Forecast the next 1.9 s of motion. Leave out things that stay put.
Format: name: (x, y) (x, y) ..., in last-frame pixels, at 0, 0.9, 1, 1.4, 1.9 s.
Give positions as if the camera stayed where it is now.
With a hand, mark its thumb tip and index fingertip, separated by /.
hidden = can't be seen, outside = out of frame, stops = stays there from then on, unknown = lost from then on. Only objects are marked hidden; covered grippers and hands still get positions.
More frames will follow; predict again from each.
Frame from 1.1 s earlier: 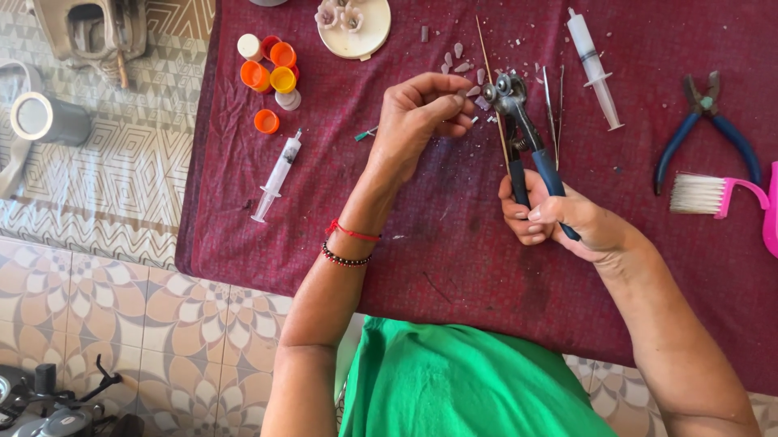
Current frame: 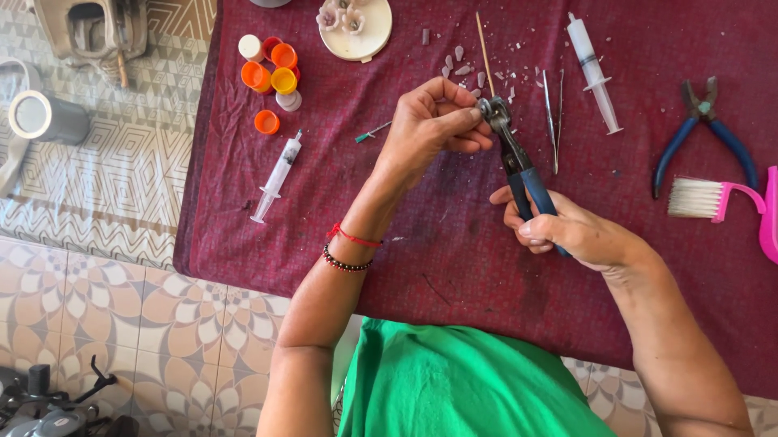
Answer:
right hand: (524, 234)/(493, 205) (514, 226)/(502, 214) stops

